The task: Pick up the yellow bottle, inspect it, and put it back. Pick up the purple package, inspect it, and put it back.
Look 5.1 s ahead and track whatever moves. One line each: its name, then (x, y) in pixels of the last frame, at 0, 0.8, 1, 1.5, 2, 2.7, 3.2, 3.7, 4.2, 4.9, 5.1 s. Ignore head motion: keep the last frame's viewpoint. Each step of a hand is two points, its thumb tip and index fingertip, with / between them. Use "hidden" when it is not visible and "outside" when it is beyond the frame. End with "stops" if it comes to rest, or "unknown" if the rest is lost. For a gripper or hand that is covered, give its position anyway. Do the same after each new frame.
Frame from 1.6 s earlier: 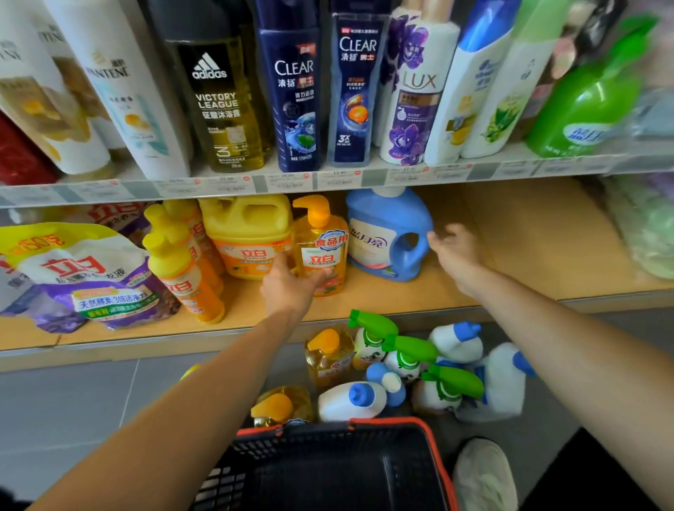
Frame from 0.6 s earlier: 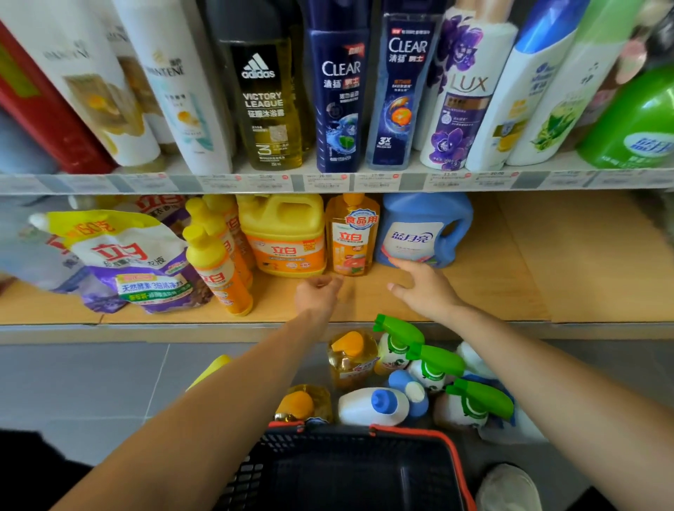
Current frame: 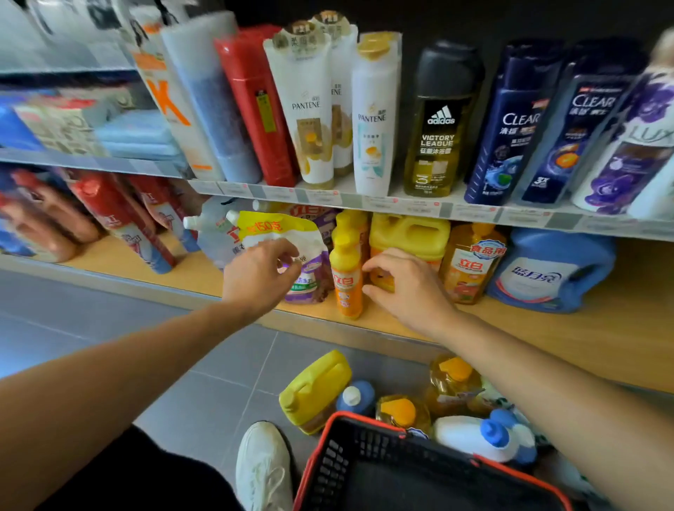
purple and yellow detergent pouch: (293, 253) (272, 264) (265, 266) (231, 261) (413, 428) (435, 352) (444, 341) (447, 367) (492, 463) (521, 469) (520, 477)
left hand: (298, 258)/(296, 254) (230, 249)/(225, 232) (221, 247)/(211, 237) (202, 193)/(199, 185) (403, 334)/(390, 314) (410, 269)/(420, 269) (374, 236)/(395, 256) (455, 302)/(447, 291) (499, 401)/(485, 353) (475, 355)/(466, 359) (486, 355)/(478, 351)
right hand: (363, 289)/(362, 271) (292, 234)/(297, 245) (292, 228)/(302, 239) (327, 222)/(324, 206) (414, 336)/(428, 334) (560, 330)/(554, 314) (516, 346)/(498, 319) (568, 316)/(618, 280) (510, 379)/(505, 366) (505, 386)/(496, 385) (497, 382)/(492, 386)

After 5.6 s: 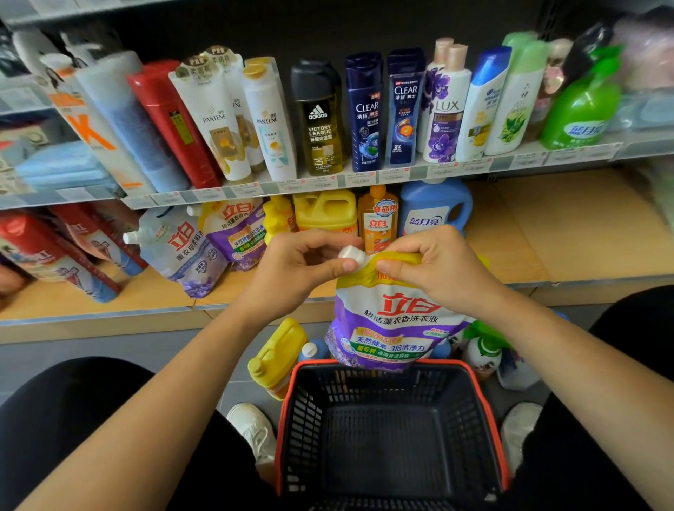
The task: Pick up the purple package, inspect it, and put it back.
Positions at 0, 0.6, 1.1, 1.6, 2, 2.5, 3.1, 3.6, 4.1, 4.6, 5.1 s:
purple and yellow detergent pouch: (395, 314) (404, 286) (410, 263) (349, 249) (361, 293) (369, 286) (397, 271) (403, 251) (393, 275) (393, 252) (410, 232)
left hand: (353, 264)/(358, 236) (329, 295)/(322, 302) (331, 282)/(328, 292) (308, 206)/(311, 213) (352, 229)/(357, 229) (352, 259)/(351, 256) (346, 310)/(354, 268) (351, 284)/(346, 237) (346, 264)/(322, 273) (332, 288)/(317, 277) (374, 330)/(379, 327)
right hand: (378, 263)/(372, 264) (402, 230)/(398, 230) (450, 197)/(448, 192) (444, 226)/(457, 217) (365, 243)/(354, 238) (397, 240)/(389, 238) (421, 216)/(414, 217) (426, 204)/(416, 208) (402, 219)/(398, 225) (416, 203)/(408, 201) (449, 168)/(443, 171)

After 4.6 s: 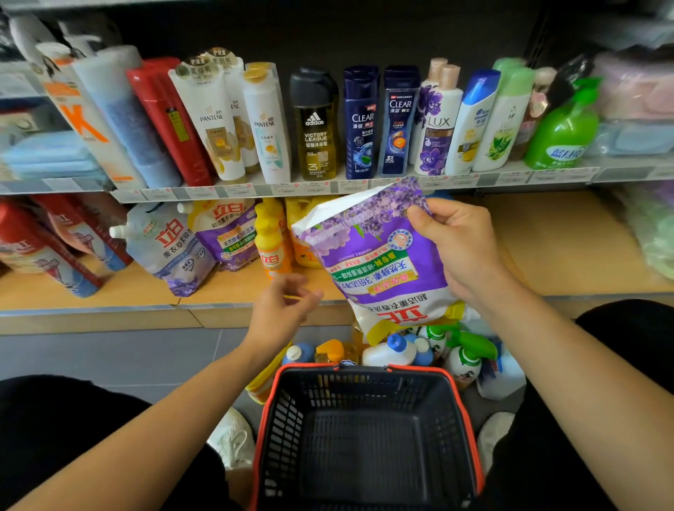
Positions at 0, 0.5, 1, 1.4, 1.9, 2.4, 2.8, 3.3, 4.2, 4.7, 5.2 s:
purple and yellow detergent pouch: (381, 258) (399, 240) (385, 230) (338, 244) (256, 269) (139, 314) (195, 337) (232, 326) stops
purple and yellow detergent pouch: (225, 232) (225, 232) (225, 232) (225, 232) (225, 232) (225, 232) (225, 232) (225, 232) (215, 244) (158, 272) (212, 291)
left hand: (320, 292)/(306, 280) (359, 335)/(364, 332) (352, 311)/(349, 321) (264, 271)/(271, 276) (156, 237)/(160, 244) (158, 240)/(147, 253) (206, 293)/(195, 303) (248, 294)/(251, 296) (189, 230)/(192, 240) (128, 226)/(131, 231) (186, 229)/(192, 231)
right hand: (406, 212)/(398, 210) (439, 181)/(433, 183) (432, 174)/(426, 175) (405, 231)/(407, 213) (332, 299)/(333, 293) (276, 302)/(279, 285) (258, 262)/(261, 217) (263, 246)/(258, 221) (263, 243)/(257, 224) (252, 256)/(256, 216) (229, 226)/(228, 193)

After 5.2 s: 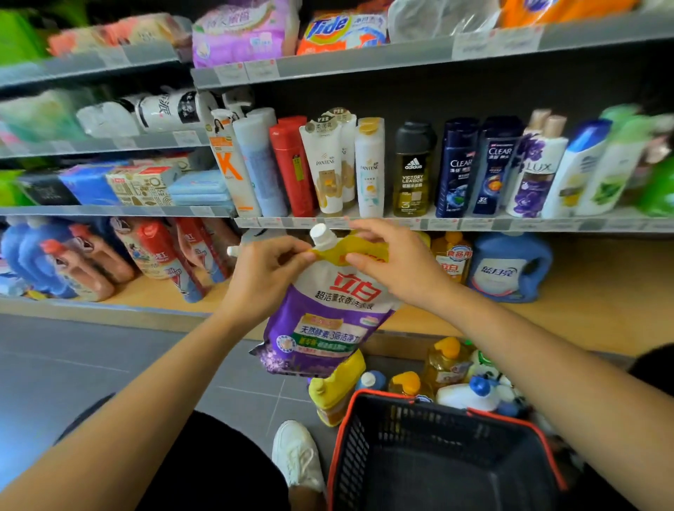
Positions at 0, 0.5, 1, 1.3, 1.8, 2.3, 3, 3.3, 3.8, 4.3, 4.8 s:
purple and yellow detergent pouch: (332, 308) (488, 359) (514, 371) (514, 369) (511, 362) (510, 342) (503, 311) (459, 291) (451, 348) (469, 337) (482, 330)
left hand: (312, 254)/(315, 256) (428, 309)/(432, 286) (457, 293)/(453, 300) (464, 309)/(471, 306) (445, 306)/(452, 284) (443, 335)/(442, 323) (402, 312)/(402, 318) (387, 261)/(385, 271) (437, 284)/(435, 282) (451, 302)/(452, 295) (425, 351)/(447, 311)
right hand: (346, 254)/(347, 226) (454, 299)/(458, 314) (471, 314)/(490, 334) (471, 313)/(482, 331) (470, 302)/(476, 316) (497, 282)/(488, 282) (557, 249)/(542, 262) (539, 278)/(531, 284) (450, 294)/(443, 299) (472, 287)/(461, 285) (500, 269)/(493, 265)

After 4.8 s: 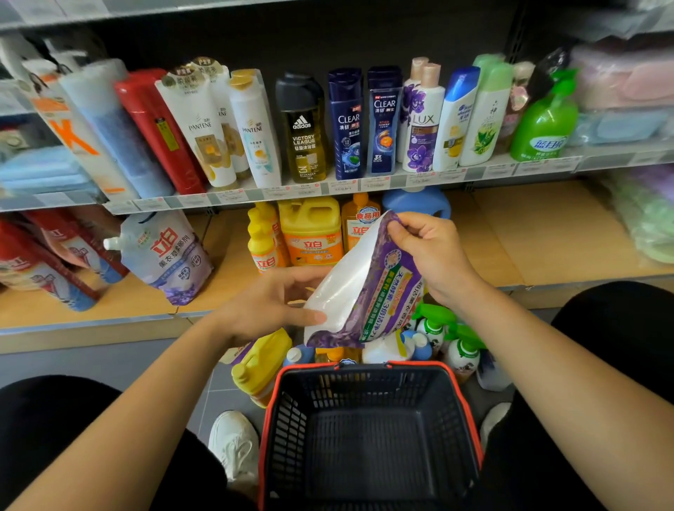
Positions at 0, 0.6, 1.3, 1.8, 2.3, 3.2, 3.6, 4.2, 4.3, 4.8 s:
purple and yellow detergent pouch: (366, 290) (377, 269) (380, 271) (377, 273) (366, 269) (343, 313) (364, 295) (358, 289) (357, 288) (364, 276)
left hand: (324, 320)/(343, 275) (348, 294)/(342, 266) (323, 281)/(307, 277) (318, 277)/(312, 266) (305, 261)/(305, 276) (319, 271)/(321, 271) (303, 299)/(310, 298) (303, 287)/(298, 298) (313, 301)/(296, 300) (294, 316)/(298, 299)
right hand: (388, 225)/(378, 222) (400, 209)/(388, 210) (405, 209)/(394, 213) (410, 207)/(401, 209) (420, 203)/(409, 205) (334, 268)/(342, 267) (369, 241)/(372, 243) (400, 217)/(399, 235) (402, 216)/(402, 233) (412, 209)/(410, 211)

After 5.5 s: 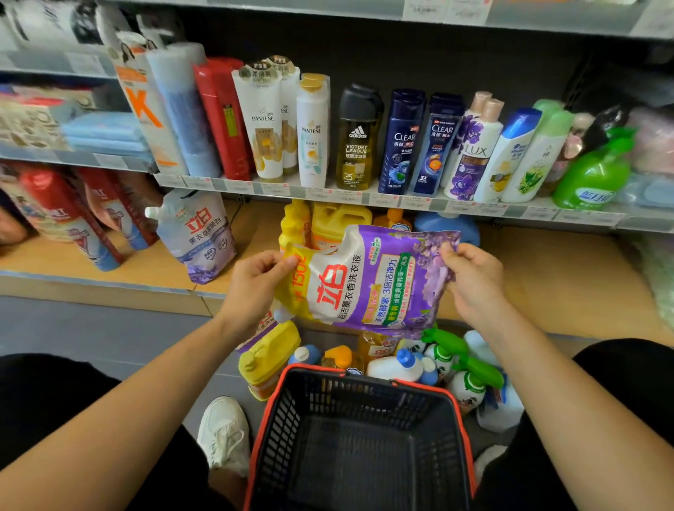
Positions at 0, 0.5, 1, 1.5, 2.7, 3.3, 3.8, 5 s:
purple and yellow detergent pouch: (366, 279) (291, 267) (192, 238) (220, 236) (230, 232) (254, 224) (248, 217) (248, 217)
pale lavender fabric softener pouch: (198, 234) (198, 234) (198, 234) (198, 234) (198, 234) (198, 234) (199, 237) (295, 304)
slim yellow and orange bottle: (292, 232) (292, 232) (292, 232) (292, 232) (287, 261) (288, 255) (285, 255) hidden
left hand: (294, 258)/(298, 272) (254, 212)/(258, 225) (205, 188)/(204, 198) (225, 208)/(225, 213) (243, 271)/(214, 253) (259, 266)/(245, 252) (180, 228)/(175, 230) (282, 254)/(242, 262)
right hand: (441, 249)/(441, 256) (349, 291)/(351, 279) (260, 259)/(268, 227) (238, 242)/(247, 220) (264, 237)/(249, 220) (286, 250)/(281, 220) (281, 249)/(277, 216) (305, 251)/(307, 231)

